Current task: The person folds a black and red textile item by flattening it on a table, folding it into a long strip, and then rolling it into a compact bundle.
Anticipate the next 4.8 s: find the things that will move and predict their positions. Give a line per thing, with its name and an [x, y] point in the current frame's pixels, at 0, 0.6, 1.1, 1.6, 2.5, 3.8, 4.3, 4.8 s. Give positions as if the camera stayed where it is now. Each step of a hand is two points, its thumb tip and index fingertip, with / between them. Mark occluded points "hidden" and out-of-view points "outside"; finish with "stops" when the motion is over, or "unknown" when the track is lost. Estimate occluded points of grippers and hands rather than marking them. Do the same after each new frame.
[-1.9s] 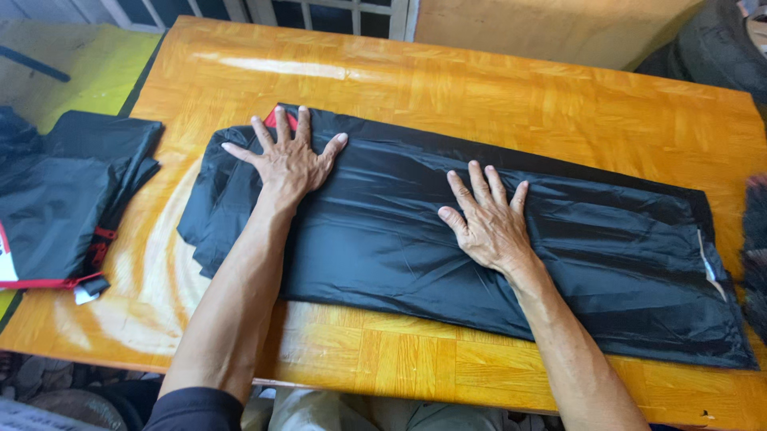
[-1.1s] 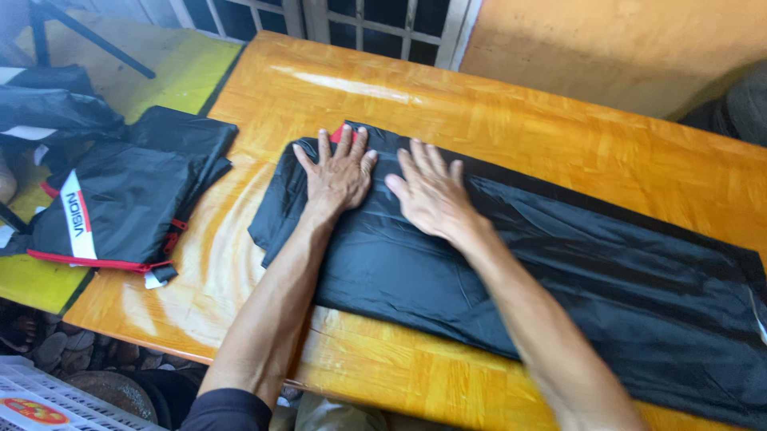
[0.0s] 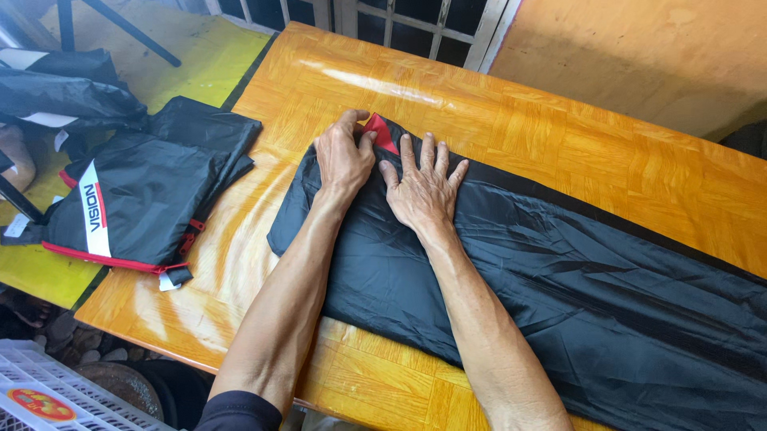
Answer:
black and red textile: [527, 281] [529, 281] [527, 279] [524, 278] [521, 277] [540, 297] [541, 290] [550, 291]
left hand: [373, 135]/[368, 115] [368, 134]/[371, 98] [419, 187]/[377, 151] [382, 174]/[345, 138] [360, 248]/[333, 197] [517, 289]/[539, 254] [541, 290]/[537, 240] [561, 300]/[551, 242]
right hand: [384, 164]/[406, 139] [384, 163]/[405, 140] [390, 167]/[406, 139] [394, 163]/[407, 141] [393, 161]/[407, 140] [529, 269]/[528, 232] [539, 243]/[541, 219] [601, 247]/[615, 224]

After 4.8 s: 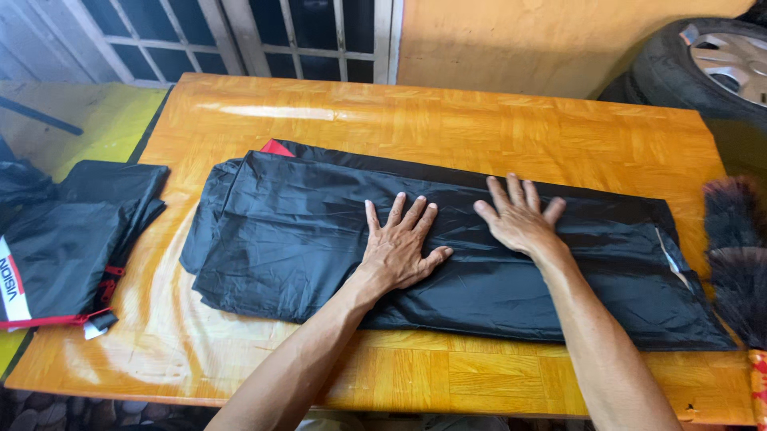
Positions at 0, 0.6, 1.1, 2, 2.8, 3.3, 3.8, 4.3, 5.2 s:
black and red textile: [449, 249] [442, 249] [423, 255] [435, 252] [411, 252] [404, 258] [416, 257] [415, 254] [424, 297]
left hand: [448, 252]/[435, 207] [460, 273]/[432, 206] [461, 273]/[438, 210] [466, 271]/[442, 209] [389, 203]/[377, 170] [378, 205]/[365, 163] [416, 271]/[408, 242] [430, 303]/[418, 263] [387, 347]/[407, 313]
right hand: [481, 202]/[492, 180] [537, 203]/[567, 184] [586, 260]/[607, 241] [683, 338]/[709, 346] [670, 330]/[697, 323] [473, 246]/[484, 214] [447, 244]/[460, 214] [410, 215]/[408, 170] [441, 315]/[424, 307]

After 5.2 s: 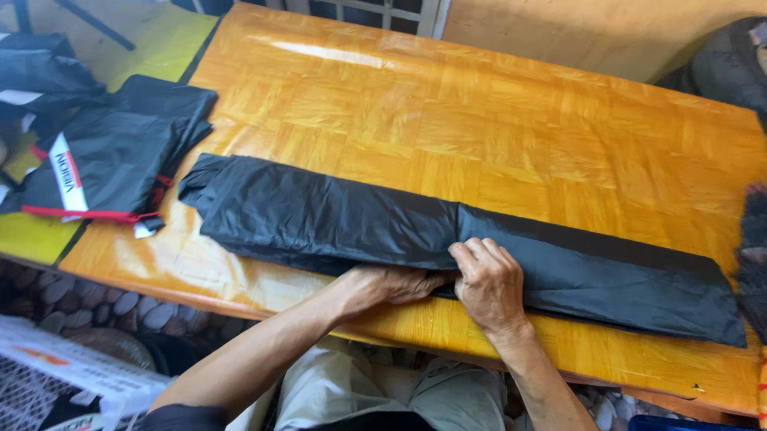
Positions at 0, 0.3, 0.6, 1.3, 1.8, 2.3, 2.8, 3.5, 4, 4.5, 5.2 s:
black and red textile: [455, 245] [454, 246] [451, 247] [446, 247] [434, 246] [423, 242] [440, 244] [433, 242] [418, 243] [420, 243] [435, 245]
left hand: [414, 286]/[438, 257] [353, 255]/[354, 245] [324, 241]/[308, 232] [421, 260]/[426, 241] [415, 260]/[428, 255] [417, 261]/[427, 252] [418, 277]/[427, 254] [469, 280]/[452, 208] [471, 277]/[455, 204] [468, 265]/[449, 206] [381, 252]/[364, 195]
right hand: [468, 266]/[454, 256] [461, 264]/[451, 262] [455, 263]/[445, 259] [411, 312]/[424, 292] [522, 265]/[546, 255] [690, 289]/[710, 280] [429, 238]/[439, 203] [468, 247]/[508, 209] [609, 253]/[649, 233] [594, 231]/[647, 215] [417, 255]/[435, 210]

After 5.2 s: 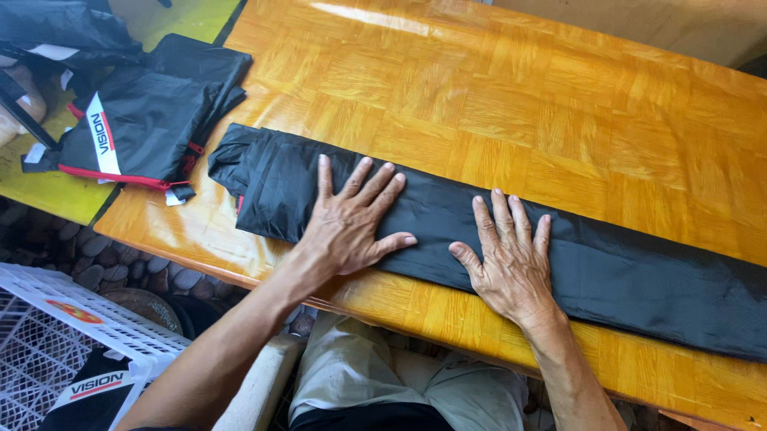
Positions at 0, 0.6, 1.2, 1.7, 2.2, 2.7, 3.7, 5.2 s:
black and red textile: [473, 239] [476, 236] [480, 239] [480, 240] [479, 242] [477, 242] [487, 238] [443, 227]
left hand: [414, 242]/[400, 179] [388, 217]/[383, 171] [366, 205]/[357, 161] [345, 195]/[337, 151] [339, 198]/[319, 142] [341, 200]/[315, 135] [359, 213]/[336, 142] [640, 306]/[650, 248]
right hand: [452, 248]/[476, 200] [440, 245]/[471, 202] [362, 234]/[381, 183] [363, 234]/[380, 182] [363, 232]/[382, 182] [351, 253]/[382, 181] [458, 260]/[500, 199] [634, 264]/[657, 234]

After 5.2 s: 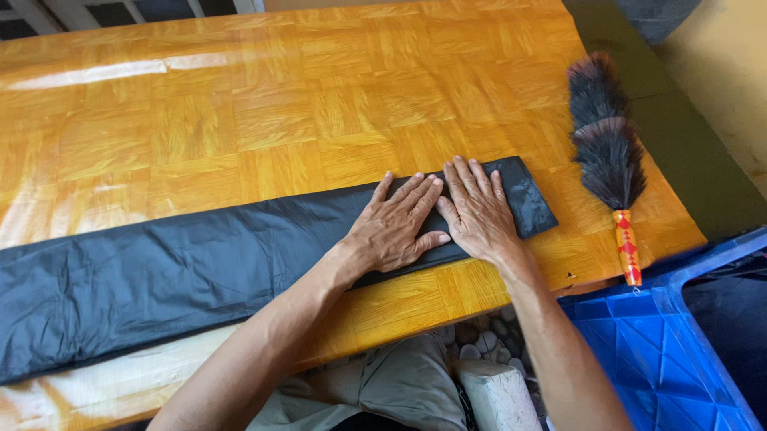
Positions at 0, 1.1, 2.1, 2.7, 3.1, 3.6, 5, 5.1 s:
black and red textile: [264, 257] [259, 256] [205, 266] [200, 267] [189, 275] [196, 273] stops
left hand: [449, 239]/[440, 185] [444, 238]/[439, 191] [407, 180]/[414, 160] [385, 185]/[386, 153] [346, 139]/[340, 123] [352, 216]/[361, 211] [355, 241]/[356, 211] [351, 244]/[351, 210]
right hand: [441, 201]/[447, 167] [546, 235]/[533, 225] [446, 242]/[432, 191] [382, 193]/[391, 169] [357, 216]/[367, 183] [359, 220]/[380, 176] [360, 227]/[381, 183] [358, 228]/[380, 185]

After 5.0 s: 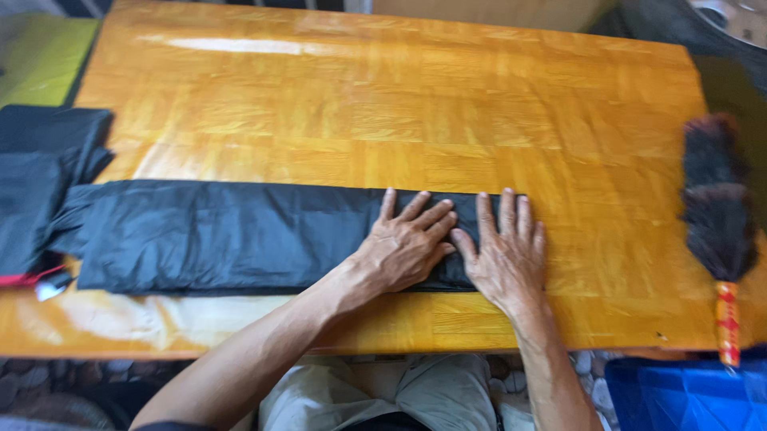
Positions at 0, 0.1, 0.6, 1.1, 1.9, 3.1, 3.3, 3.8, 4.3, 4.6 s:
black and red textile: [300, 237] [301, 239] [306, 237] [300, 238] [299, 236] [244, 245] [248, 242] [242, 242] [245, 243] [256, 243]
left hand: [449, 247]/[454, 218] [447, 249]/[452, 216] [447, 252]/[451, 215] [444, 252]/[449, 215] [439, 249]/[444, 215] [330, 222]/[317, 172] [334, 223]/[339, 196] [338, 256]/[325, 214] [326, 258]/[327, 223] [315, 259]/[313, 223]
right hand: [454, 235]/[481, 197] [453, 235]/[482, 199] [469, 239]/[514, 201] [481, 243]/[510, 210] [508, 259]/[507, 230] [380, 239]/[392, 186] [360, 247]/[369, 199] [350, 252]/[358, 204] [115, 177]/[113, 171] [32, 177]/[21, 164]

